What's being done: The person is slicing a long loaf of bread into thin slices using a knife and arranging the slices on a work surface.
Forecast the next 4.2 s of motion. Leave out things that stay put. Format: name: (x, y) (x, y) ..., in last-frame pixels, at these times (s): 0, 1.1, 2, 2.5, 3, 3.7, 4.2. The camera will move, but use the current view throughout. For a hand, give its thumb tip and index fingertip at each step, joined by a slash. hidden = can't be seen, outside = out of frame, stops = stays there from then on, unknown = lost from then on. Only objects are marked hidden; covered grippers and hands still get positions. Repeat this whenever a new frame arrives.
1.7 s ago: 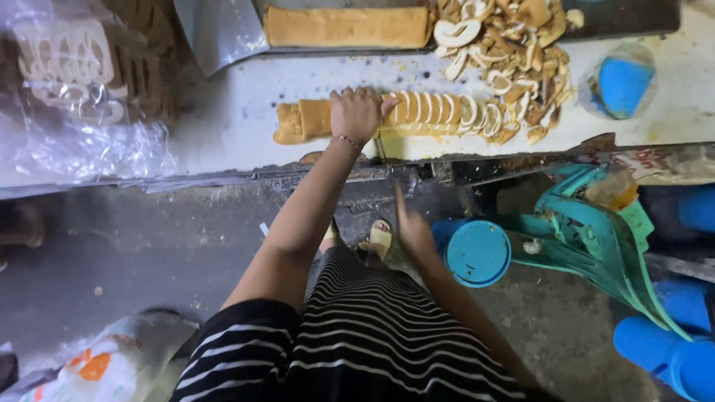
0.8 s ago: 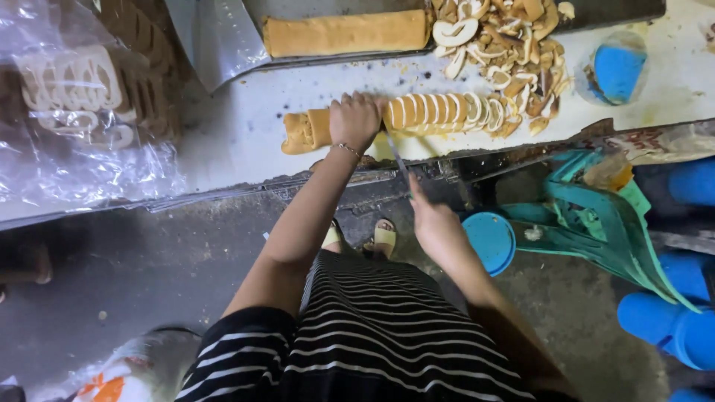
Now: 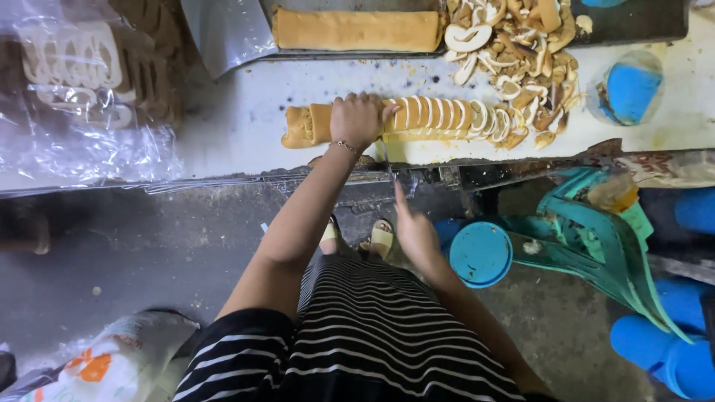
long knife with green handle: (391, 170) (381, 158) (379, 166) (396, 195) (374, 162) (365, 150) (372, 179)
left hand: (394, 108)/(369, 108) (367, 107)/(358, 99) (384, 109)/(358, 105) (365, 101)/(354, 102) (359, 106)/(352, 106) (369, 106)/(349, 97) (368, 108)/(348, 100)
right hand: (398, 212)/(394, 183) (389, 200)/(385, 166) (387, 205)/(384, 176) (415, 256)/(413, 223) (384, 224)/(383, 191) (373, 190)/(370, 162) (382, 224)/(378, 194)

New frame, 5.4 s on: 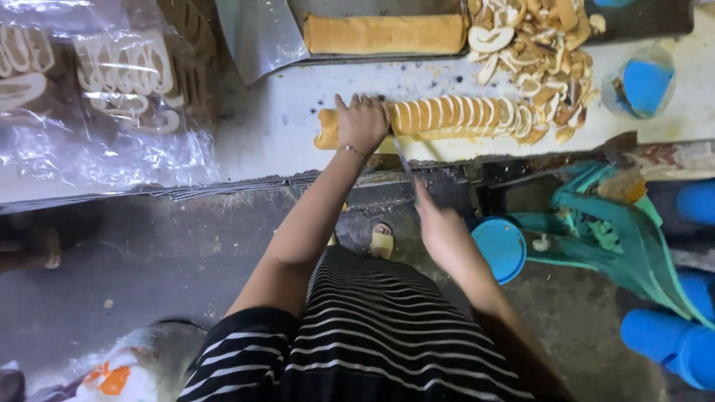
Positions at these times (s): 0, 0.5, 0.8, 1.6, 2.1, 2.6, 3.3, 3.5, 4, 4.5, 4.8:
long knife with green handle: (407, 163) (394, 156) (397, 171) (395, 165) (390, 163) (372, 130) (401, 206) (395, 156) (368, 141) (376, 166) (372, 154)
left hand: (383, 108)/(372, 104) (392, 109)/(371, 103) (394, 109)/(372, 106) (372, 108)/(364, 108) (378, 111)/(362, 108) (384, 109)/(362, 111) (379, 106)/(366, 96) (367, 109)/(357, 109) (361, 108)/(351, 96) (367, 107)/(352, 95) (368, 105)/(352, 90)
right hand: (416, 202)/(408, 170) (402, 193)/(399, 166) (406, 215)/(404, 186) (406, 222)/(405, 191) (401, 207)/(395, 180) (383, 181)/(381, 155) (422, 261)/(421, 229) (408, 225)/(413, 192) (383, 186)/(379, 155) (388, 211)/(390, 178) (382, 199)/(381, 169)

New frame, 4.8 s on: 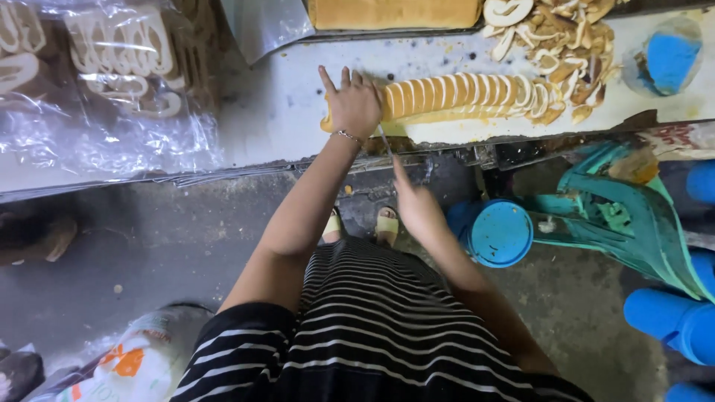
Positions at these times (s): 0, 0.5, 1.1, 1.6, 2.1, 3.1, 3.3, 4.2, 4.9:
long knife with green handle: (385, 141) (397, 182) (367, 108) (363, 112) (375, 149) (366, 140) (362, 135) (344, 115) (364, 146)
long rolled bread loaf: (351, 108) (353, 110) (345, 106) (344, 110) (345, 108) (340, 108) (339, 106) (337, 105) (343, 105)
left hand: (381, 89)/(363, 73) (378, 83)/(364, 60) (361, 91)/(354, 75) (361, 89)/(356, 75) (361, 88)/(357, 75) (355, 117)/(350, 94) (356, 116)/(351, 94) (355, 116)/(349, 95) (353, 90)/(359, 65)
right hand: (395, 187)/(394, 156) (411, 230)/(409, 202) (382, 174)/(378, 138) (372, 162)/(373, 136) (388, 199)/(385, 161) (377, 207)/(378, 175) (376, 206)/(378, 174) (360, 173)/(356, 142) (377, 202)/(382, 170)

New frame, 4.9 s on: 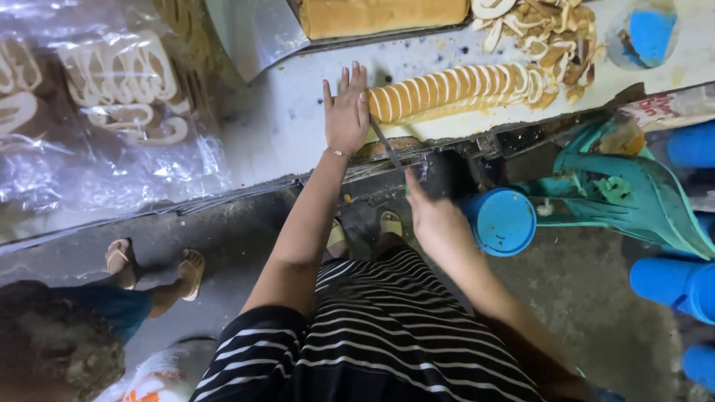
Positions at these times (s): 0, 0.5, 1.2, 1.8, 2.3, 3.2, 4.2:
long knife with green handle: (387, 146) (386, 153) (374, 137) (391, 183) (382, 150) (389, 160) (383, 162)
left hand: (365, 93)/(365, 67) (361, 92)/(358, 67) (360, 90)/(355, 66) (359, 87)/(353, 60) (326, 108)/(327, 90) (343, 123)/(324, 95) (351, 127)/(337, 92)
right hand: (407, 201)/(407, 168) (403, 200)/(401, 163) (384, 179)/(385, 142) (422, 252)/(413, 219) (402, 224)/(402, 192) (417, 236)/(412, 200) (409, 240)/(402, 201)

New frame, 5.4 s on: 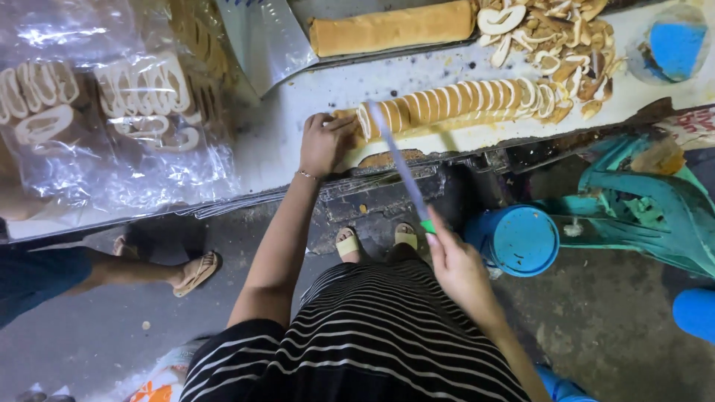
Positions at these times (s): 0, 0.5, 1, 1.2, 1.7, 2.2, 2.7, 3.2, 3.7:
long knife with green handle: (400, 165) (399, 165) (361, 160) (354, 136) (351, 130) (357, 151) (345, 135) (341, 132) (339, 127)
left hand: (355, 139)/(355, 126) (346, 55)/(328, 24) (343, 110)/(337, 96) (343, 111)/(336, 94) (343, 111)/(336, 95) (335, 117)/(330, 96) stops
right hand: (432, 242)/(428, 210) (416, 242)/(415, 209) (375, 223)/(374, 192) (365, 191)/(363, 165) (366, 193)/(362, 163) (373, 222)/(380, 190) (362, 196)/(366, 164) (357, 189)/(358, 156) (354, 191)/(355, 158)

